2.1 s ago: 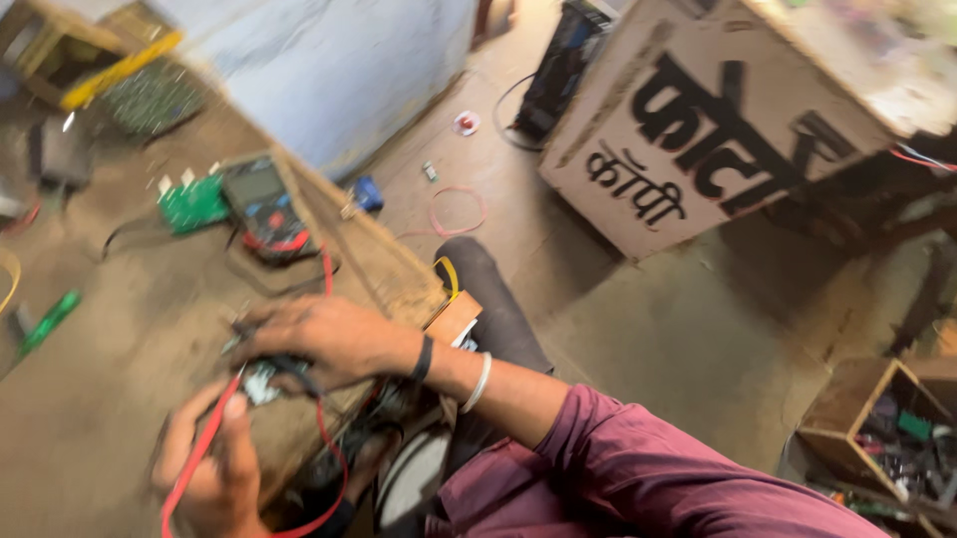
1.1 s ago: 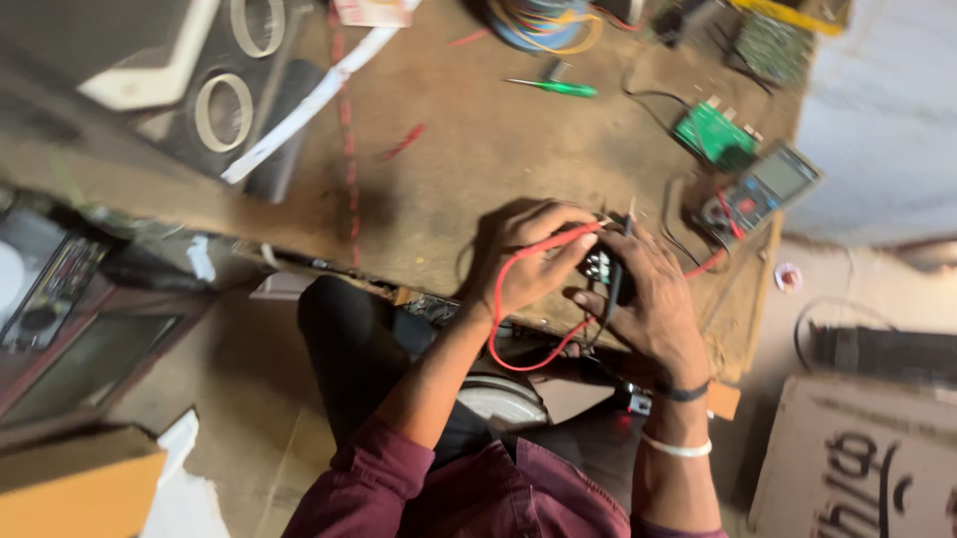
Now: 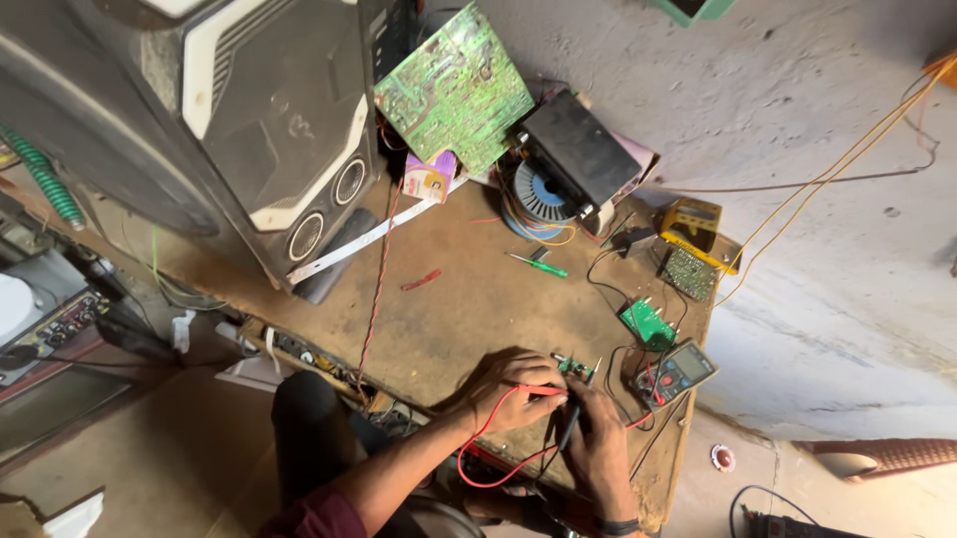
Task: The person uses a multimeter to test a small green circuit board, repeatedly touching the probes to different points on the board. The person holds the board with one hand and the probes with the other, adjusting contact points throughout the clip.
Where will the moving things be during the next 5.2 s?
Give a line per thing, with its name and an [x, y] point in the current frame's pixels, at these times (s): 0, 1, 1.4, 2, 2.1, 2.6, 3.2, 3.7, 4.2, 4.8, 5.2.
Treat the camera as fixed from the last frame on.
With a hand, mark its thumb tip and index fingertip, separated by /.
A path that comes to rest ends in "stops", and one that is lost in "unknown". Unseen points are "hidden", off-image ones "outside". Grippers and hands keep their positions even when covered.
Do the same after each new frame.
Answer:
small green circuit board: [570, 377] [553, 366] [549, 372] [548, 371] [547, 369] [546, 373] [545, 384] [550, 380] [552, 360] stops
red multimeter probe: [543, 390] [529, 374] [528, 375] [528, 377] [527, 373] [522, 371] [517, 370] [520, 368] [523, 350] stops
black multimeter probe: [570, 421] [559, 412] [554, 414] [556, 414] [556, 414] [555, 411] [583, 411] [577, 404] [590, 388] [592, 396] [584, 394]
left hand: [563, 404]/[556, 391] [554, 387]/[542, 382] [551, 388]/[540, 386] [549, 387]/[538, 384] [550, 386]/[539, 383] [547, 383]/[538, 378] [540, 376]/[537, 368] [543, 372]/[541, 363] [543, 356]/[543, 348] stops
right hand: [567, 409]/[574, 383] [550, 400]/[562, 377] [547, 400]/[558, 376] [549, 397]/[558, 375] [550, 398]/[561, 376] [547, 397]/[556, 375] [570, 393]/[561, 377] [563, 392]/[566, 372] [577, 373]/[585, 369] [575, 378]/[580, 373] [566, 374]/[576, 368]

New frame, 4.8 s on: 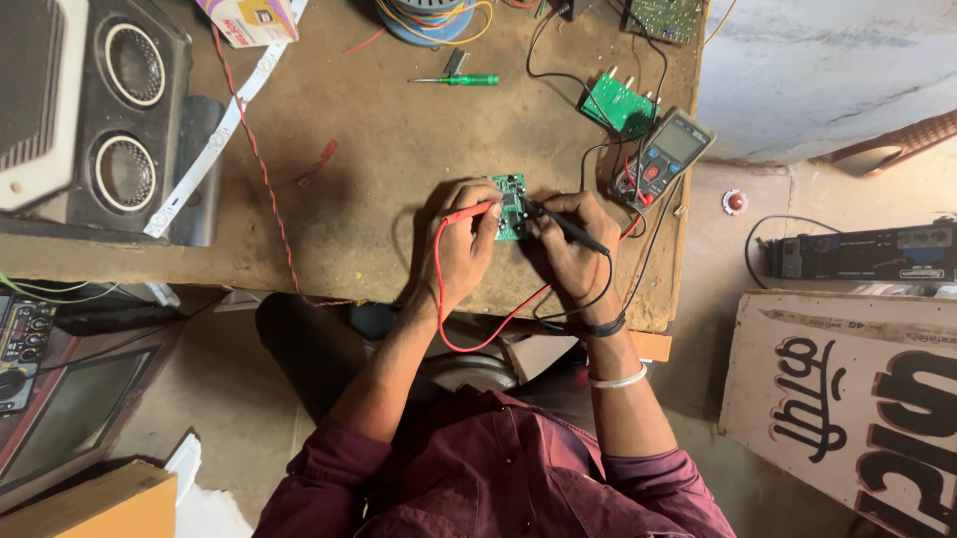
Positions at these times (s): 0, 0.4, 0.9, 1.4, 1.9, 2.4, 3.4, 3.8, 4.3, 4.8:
right hand: [548, 217]/[552, 209] [537, 217]/[545, 205] [536, 218]/[542, 207] [537, 219]/[544, 209] [536, 222]/[543, 211] [537, 221]/[545, 209] [548, 211]/[546, 189] stops

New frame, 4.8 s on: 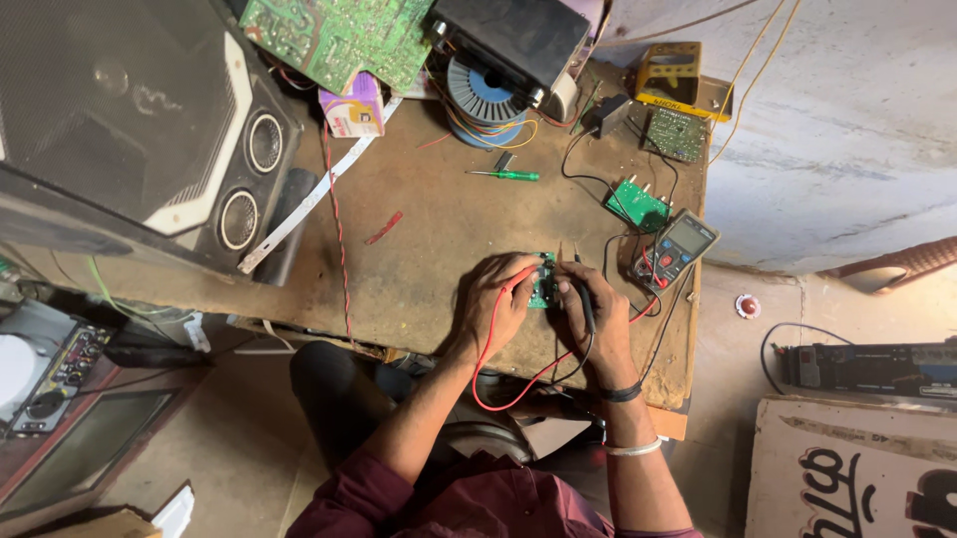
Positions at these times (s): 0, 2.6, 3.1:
right hand: [564, 281]/[565, 265] [532, 250]/[541, 231] [523, 252]/[533, 235]

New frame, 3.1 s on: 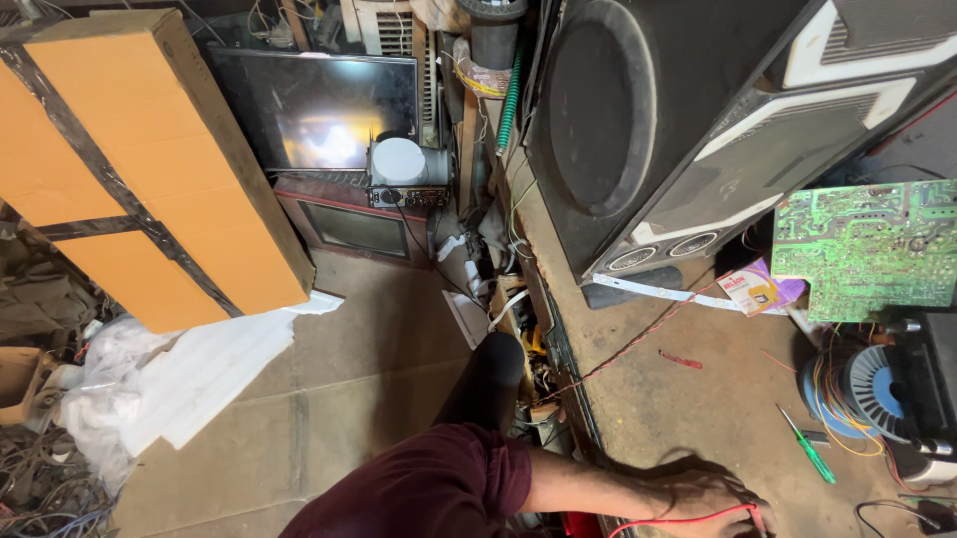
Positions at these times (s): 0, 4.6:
right hand: [759, 500]/[782, 501] [768, 508]/[777, 523]

